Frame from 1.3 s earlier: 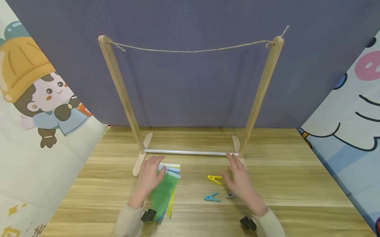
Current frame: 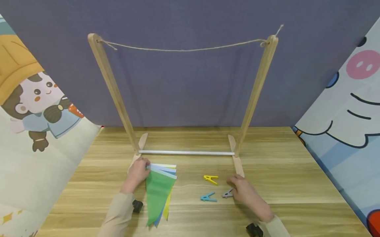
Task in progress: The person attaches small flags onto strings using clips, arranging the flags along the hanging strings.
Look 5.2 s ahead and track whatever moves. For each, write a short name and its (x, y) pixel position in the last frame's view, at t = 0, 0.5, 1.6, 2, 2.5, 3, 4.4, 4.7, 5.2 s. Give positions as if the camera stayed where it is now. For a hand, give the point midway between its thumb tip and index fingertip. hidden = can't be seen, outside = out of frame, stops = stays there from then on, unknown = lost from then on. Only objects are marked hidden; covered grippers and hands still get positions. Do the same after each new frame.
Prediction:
green triangular flag: (159, 190) (157, 190) (160, 191) (162, 193) (167, 187) (183, 168) (219, 128) (225, 118) (235, 103)
gray clothespin: (229, 194) (228, 194) (228, 192) (228, 181) (232, 175) (236, 165) (253, 123) (260, 110) (267, 91)
left hand: (149, 170) (149, 170) (149, 171) (149, 171) (151, 164) (160, 150) (193, 110) (199, 100) (208, 83)
right hand: (233, 188) (233, 195) (234, 194) (234, 185) (238, 178) (242, 167) (261, 126) (268, 112) (277, 91)

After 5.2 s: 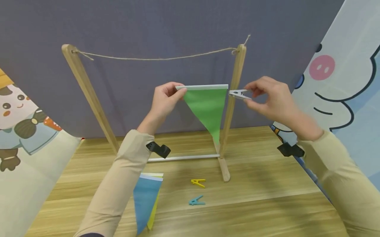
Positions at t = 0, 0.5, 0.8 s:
green triangular flag: (208, 106) (213, 93) (214, 88)
gray clothespin: (239, 94) (240, 77) (242, 71)
left hand: (188, 89) (190, 75) (191, 71)
right hand: (249, 94) (252, 78) (254, 70)

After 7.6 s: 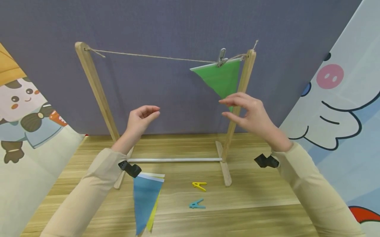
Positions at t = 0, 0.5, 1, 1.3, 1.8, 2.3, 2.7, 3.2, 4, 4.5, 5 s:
left hand: (160, 111) (157, 120) (153, 128) (148, 132) (144, 139) (142, 146) (141, 151) (141, 156) (138, 164) (140, 168) (138, 172)
right hand: (224, 108) (221, 122) (217, 131) (216, 137) (214, 145) (212, 153) (210, 158) (209, 165) (205, 180) (204, 188) (202, 198)

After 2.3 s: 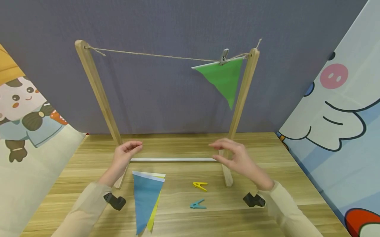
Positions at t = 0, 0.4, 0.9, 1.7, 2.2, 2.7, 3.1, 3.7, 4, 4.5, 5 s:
blue triangular flag: (146, 196) (146, 196) (146, 196) (146, 196) (146, 196) (146, 196) (146, 196) (146, 196) (146, 194) (147, 195) (153, 188)
yellow triangular flag: (153, 213) (153, 213) (153, 213) (153, 213) (153, 213) (153, 213) (153, 213) (153, 213) (153, 213) (155, 210) (167, 200)
left hand: (143, 146) (142, 150) (141, 156) (139, 164) (141, 168) (139, 172) (135, 173) stops
right hand: (213, 153) (212, 158) (210, 166) (206, 180) (205, 188) (203, 198) (201, 204) stops

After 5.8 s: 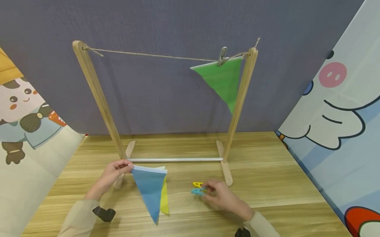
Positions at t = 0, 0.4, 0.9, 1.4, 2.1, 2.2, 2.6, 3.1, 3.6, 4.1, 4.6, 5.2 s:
blue triangular flag: (151, 187) (152, 182) (156, 175) (161, 160) (167, 151) (168, 150) (170, 144) (171, 138) (170, 133) (170, 126) (173, 115) (175, 102)
light blue clothespin: (198, 192) (200, 185) (201, 176) (203, 168) (204, 156) (203, 154) (204, 148) (204, 141) (204, 133) (205, 124) (207, 117) (206, 103)
left hand: (133, 168) (133, 165) (135, 158) (138, 149) (143, 139) (144, 137) (146, 131) (147, 125) (145, 119) (146, 110) (148, 98) (146, 85)
right hand: (204, 195) (206, 188) (208, 179) (209, 170) (209, 158) (210, 157) (211, 150) (210, 143) (212, 136) (213, 126) (215, 119) (215, 104)

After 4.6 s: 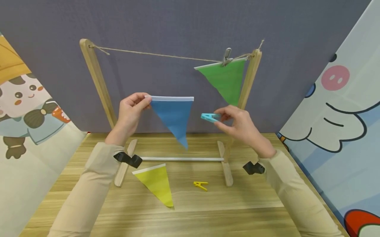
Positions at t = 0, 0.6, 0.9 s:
blue triangular flag: (177, 115) (179, 101) (180, 97)
light blue clothespin: (210, 117) (210, 103) (209, 92)
left hand: (152, 97) (151, 84) (151, 79)
right hand: (217, 119) (218, 104) (218, 93)

